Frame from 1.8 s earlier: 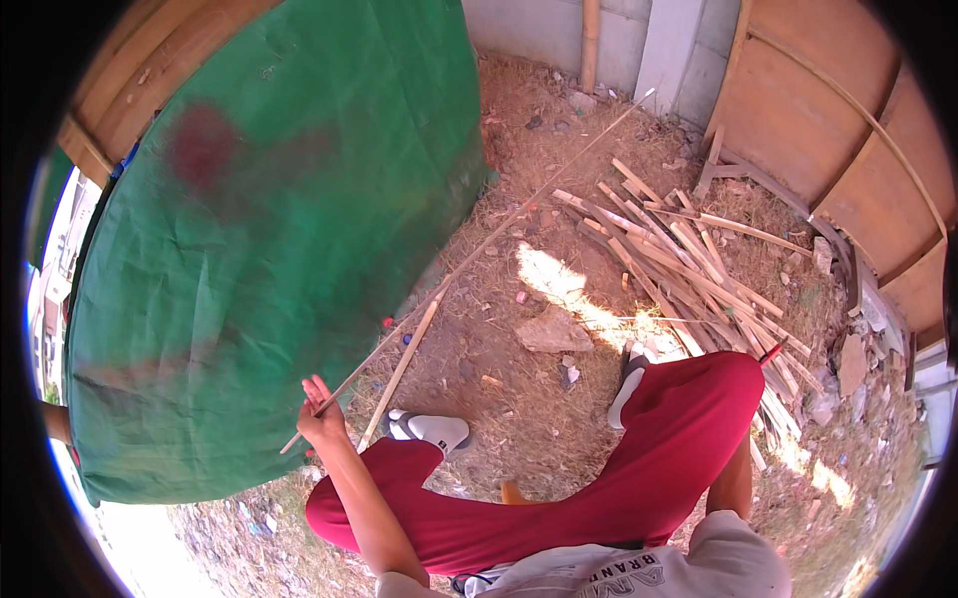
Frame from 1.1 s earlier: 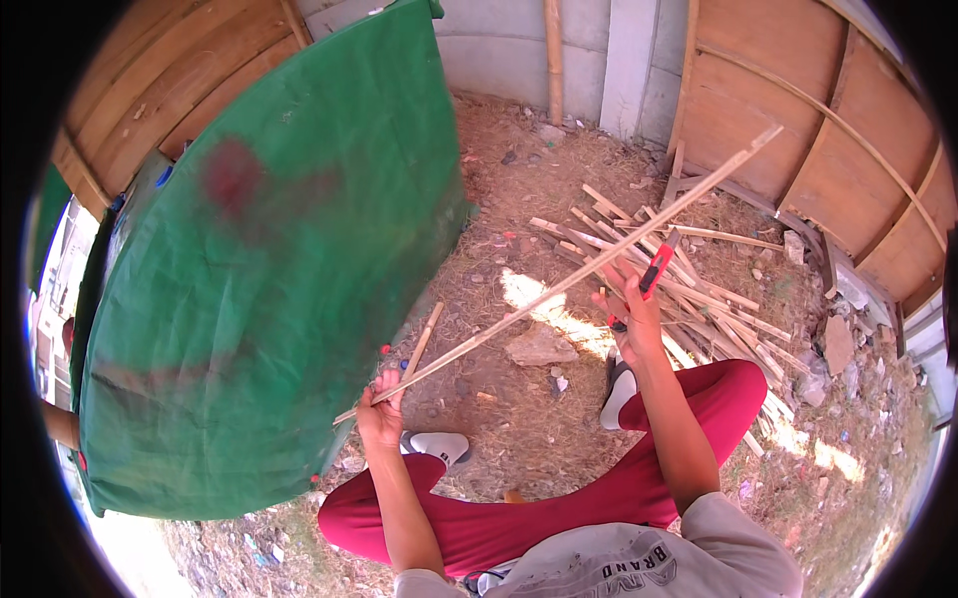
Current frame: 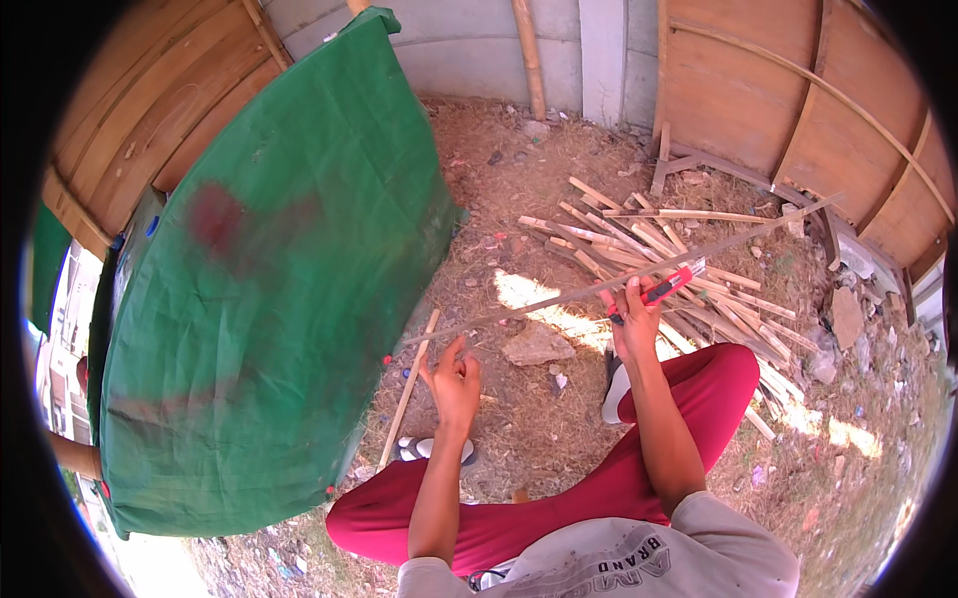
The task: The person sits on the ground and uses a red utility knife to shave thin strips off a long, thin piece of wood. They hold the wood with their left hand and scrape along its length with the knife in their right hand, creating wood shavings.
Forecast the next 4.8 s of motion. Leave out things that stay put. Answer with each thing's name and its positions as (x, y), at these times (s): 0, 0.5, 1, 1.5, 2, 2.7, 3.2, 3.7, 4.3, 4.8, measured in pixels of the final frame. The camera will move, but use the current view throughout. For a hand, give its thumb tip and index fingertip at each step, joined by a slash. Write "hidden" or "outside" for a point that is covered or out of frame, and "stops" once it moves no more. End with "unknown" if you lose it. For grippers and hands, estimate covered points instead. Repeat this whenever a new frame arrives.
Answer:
long thin bamboo strip: (621, 278) (583, 288) (503, 284) (458, 376) (470, 385) (484, 388) (491, 401) (496, 426) (488, 460) (488, 465)
red utility knife: (662, 289) (634, 294) (593, 280) (536, 307) (513, 351) (512, 373) (530, 344) (548, 332) stops
left hand: (477, 371)/(451, 328) (500, 362)/(488, 326) (446, 334)/(452, 307) (448, 406)/(456, 405) (463, 401)/(477, 396) (475, 411)/(490, 404) (470, 443)/(486, 440) (460, 502)/(480, 498) (445, 546)/(465, 544) (441, 553)/(459, 550)
right hand: (631, 277)/(623, 273) (602, 281)/(596, 281) (566, 273)/(548, 274) (539, 319)/(540, 303) (507, 357)/(508, 344) (512, 384)/(517, 367) (528, 353)/(532, 340) (547, 339)/(553, 330) (551, 339)/(554, 330) (557, 334)/(561, 329)

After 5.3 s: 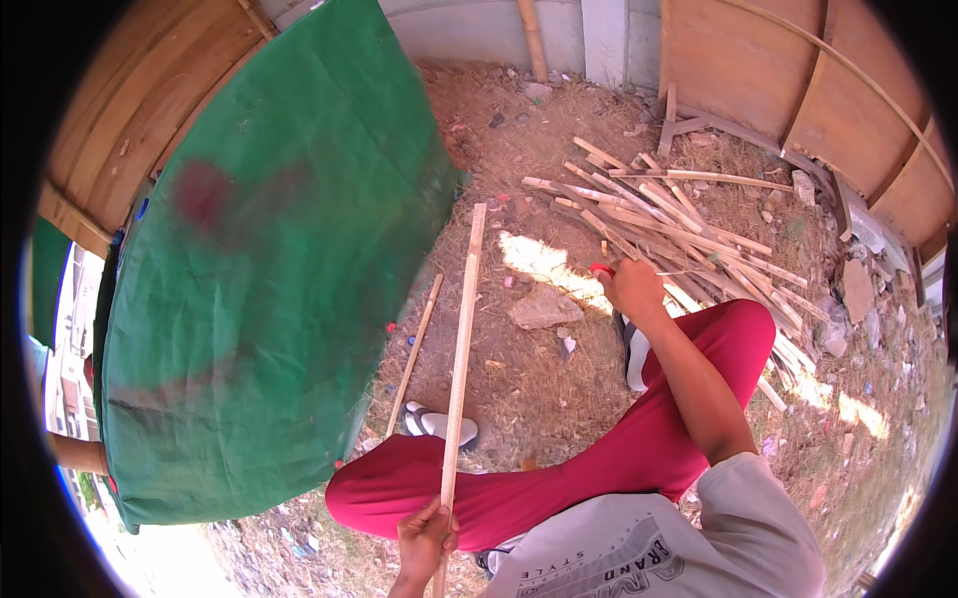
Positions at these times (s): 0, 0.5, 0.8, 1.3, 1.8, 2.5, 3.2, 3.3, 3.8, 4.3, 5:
long thin bamboo strip: (457, 404) (487, 371) (500, 362) (495, 345) (495, 353) (503, 385) (498, 414) (497, 414) (500, 431) (499, 425) (492, 372)
red utility knife: (602, 269) (540, 295) (527, 331) (530, 339) (524, 342) (546, 294) (557, 283) (557, 283) (576, 274) (574, 271) (575, 280)
left hand: (443, 509)/(456, 499) (479, 441)/(481, 419) (495, 406)/(489, 390) (498, 384)/(491, 370) (496, 393)/(495, 378) (493, 453)/(500, 437) (464, 521)/(472, 503) (464, 522)/(474, 505) (442, 535)/(458, 542) (438, 533)/(447, 538) (460, 475)/(477, 462)
right hand: (597, 274)/(619, 280) (534, 302)/(536, 293) (519, 338)/(522, 329) (525, 350)/(527, 335) (525, 347)/(530, 331) (540, 304)/(547, 292) (554, 289)/(561, 283) (554, 290)/(559, 284) (572, 278)/(583, 274) (573, 276)/(589, 280) (576, 286)/(593, 285)

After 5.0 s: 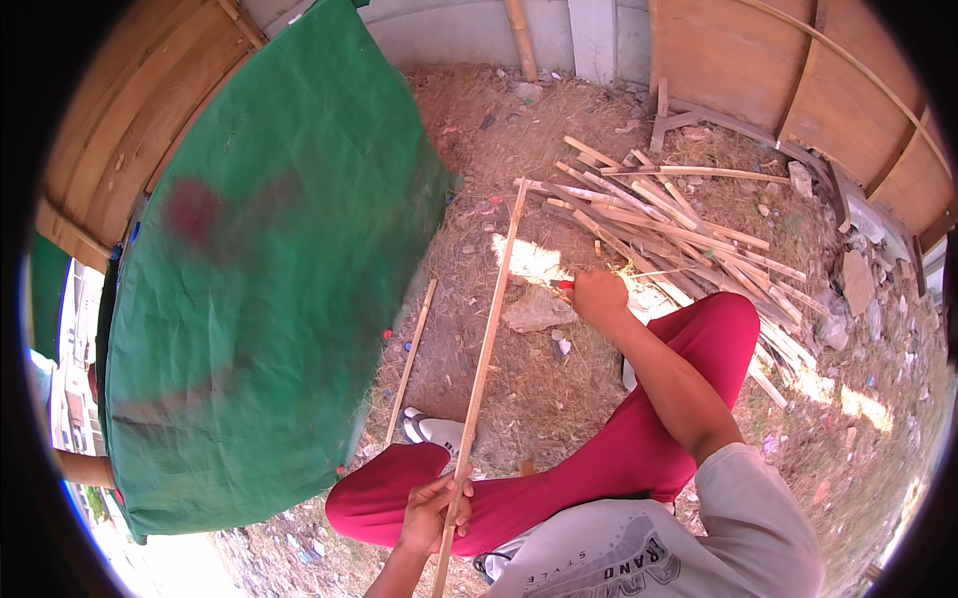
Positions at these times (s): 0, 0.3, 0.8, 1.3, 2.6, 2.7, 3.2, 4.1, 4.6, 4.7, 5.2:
long thin bamboo strip: (481, 381) (470, 392) (482, 375) (484, 362) (490, 407) (486, 406) (488, 422) (485, 428) (486, 427) (486, 419) (449, 391)
red utility knife: (564, 284) (558, 265) (527, 304) (516, 347) (539, 297) (535, 300) (543, 293) (537, 303) (564, 287) (577, 276) (550, 245)
left hand: (452, 483)/(469, 470) (452, 467)/(469, 456) (466, 439)/(485, 431) (479, 397)/(494, 389) (461, 485)/(480, 483) (456, 496)/(476, 496) (452, 523)/(472, 523) (443, 533)/(464, 535) (443, 555)/(446, 562) (440, 560)/(446, 566) (427, 485)/(442, 480)
right hand: (566, 290)/(583, 289) (556, 275)/(571, 271) (523, 315)/(530, 307) (511, 357)/(516, 346) (533, 308)/(538, 301) (532, 305)/(538, 298) (538, 300)/(547, 296) (535, 310)/(542, 305) (565, 288)/(579, 289) (575, 281)/(591, 285) (547, 253)/(552, 266)

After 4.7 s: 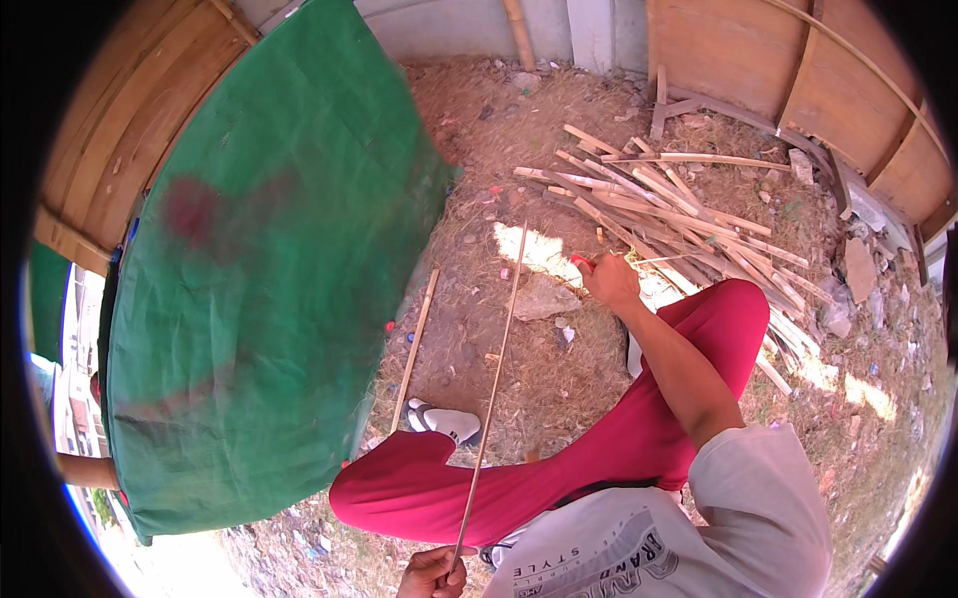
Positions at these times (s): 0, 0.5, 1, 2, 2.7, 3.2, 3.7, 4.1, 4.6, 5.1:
long thin bamboo strip: (491, 407) (454, 378) (486, 343) (513, 295) (478, 325) (463, 354) (438, 156) (629, 162) (608, 177) (514, 202)
red utility knife: (581, 262) (553, 230) (521, 304) (544, 272) (535, 288) (504, 332) (550, 250) (622, 196) (617, 201) (552, 263)
left hand: (447, 551)/(453, 558) (433, 475)/(448, 469) (494, 399)/(487, 380) (465, 450)/(453, 438) (421, 454)/(411, 439) (373, 447)/(367, 424) (371, 376)/(350, 334) (515, 346)/(484, 306) (498, 363)/(485, 359) (497, 362)/(512, 372)
right hand: (579, 266)/(594, 271) (550, 238)/(556, 251) (501, 323)/(503, 333) (521, 289)/(525, 297) (541, 295)/(532, 264) (523, 325)/(503, 305) (534, 257)/(541, 238) (605, 181)/(590, 179) (602, 183)/(581, 183) (527, 275)/(534, 274)

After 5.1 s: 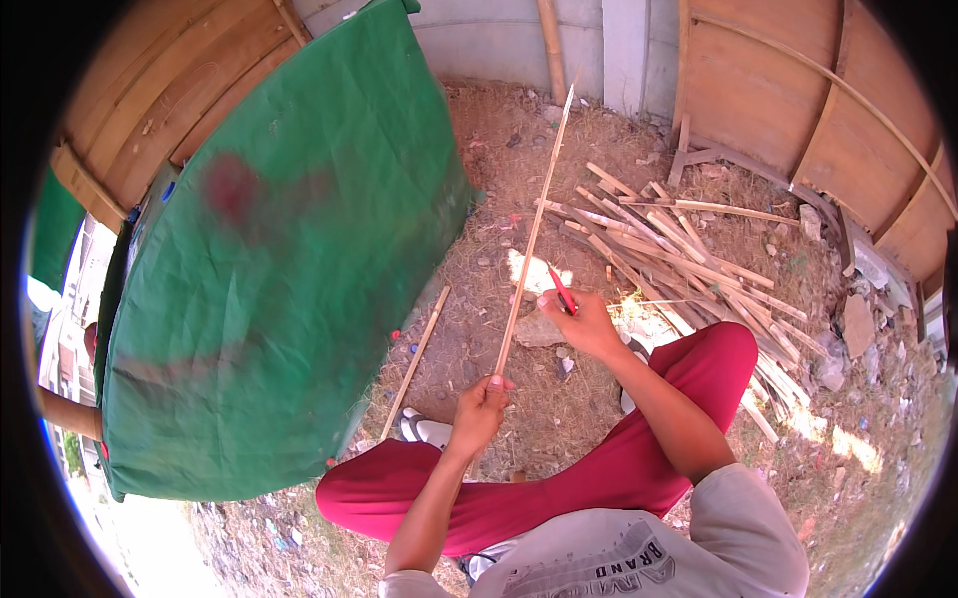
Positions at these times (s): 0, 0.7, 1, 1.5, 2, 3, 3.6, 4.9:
long thin bamboo strip: (534, 232) (572, 240) (577, 239) (568, 252) (558, 243) (572, 230) (537, 222) (517, 286)
red utility knife: (563, 293) (585, 261) (592, 259) (588, 259) (579, 264) (587, 261) (547, 296) (530, 316)
left hand: (500, 379)/(512, 391) (486, 347)/(525, 359) (484, 377)/(522, 382) (515, 405)/(529, 394) (540, 392)/(549, 393) (530, 401)/(536, 420) (514, 383)/(507, 403) (487, 458)/(479, 459)
right hand: (539, 301)/(544, 301) (551, 272)/(557, 277) (559, 264)/(565, 269) (558, 267)/(555, 262) (551, 275)/(547, 275) (554, 272)/(558, 276) (539, 306)/(543, 280) (524, 321)/(533, 310)

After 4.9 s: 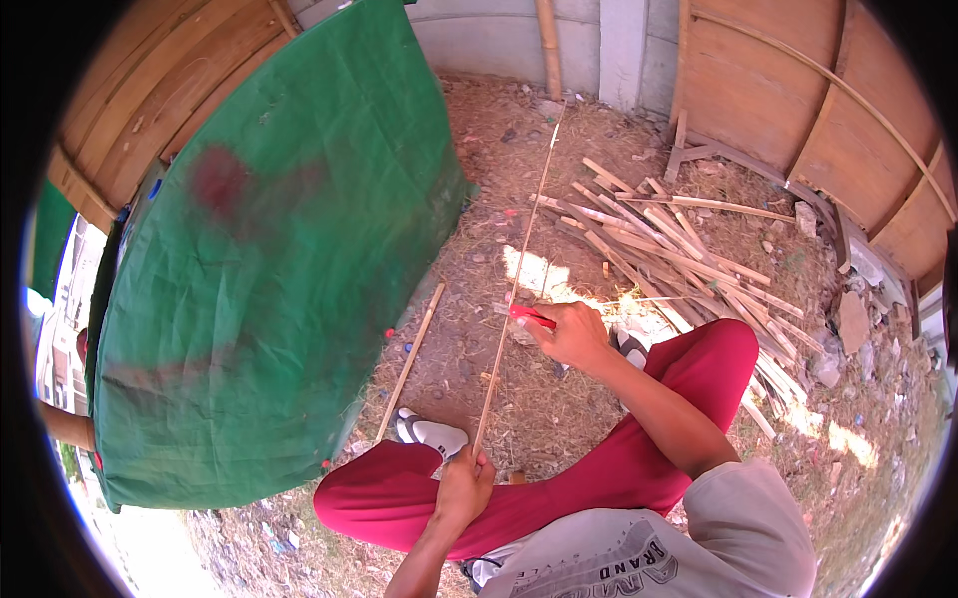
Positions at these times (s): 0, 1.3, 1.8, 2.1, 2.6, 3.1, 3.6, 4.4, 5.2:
long thin bamboo strip: (516, 284) (492, 385) (490, 382) (492, 383) (489, 388) (486, 389) (457, 354) (493, 239) (524, 279)
red utility knife: (530, 315) (539, 304) (539, 305) (538, 305) (535, 308) (535, 308) (578, 277) (516, 355) (538, 307)
left hand: (488, 461)/(480, 462) (434, 572)/(434, 571) (432, 577)/(430, 579) (435, 580)/(432, 582) (437, 586)/(435, 586) (433, 584)/(431, 586) (423, 590)/(423, 593) (497, 391)/(492, 393) (507, 435)/(501, 433)
right hand: (524, 321)/(533, 309) (534, 310)/(543, 303) (535, 309)/(543, 304) (532, 312)/(539, 306) (531, 315)/(538, 308) (531, 313)/(542, 308) (569, 278)/(579, 280) (510, 365)/(515, 353) (531, 317)/(539, 310)

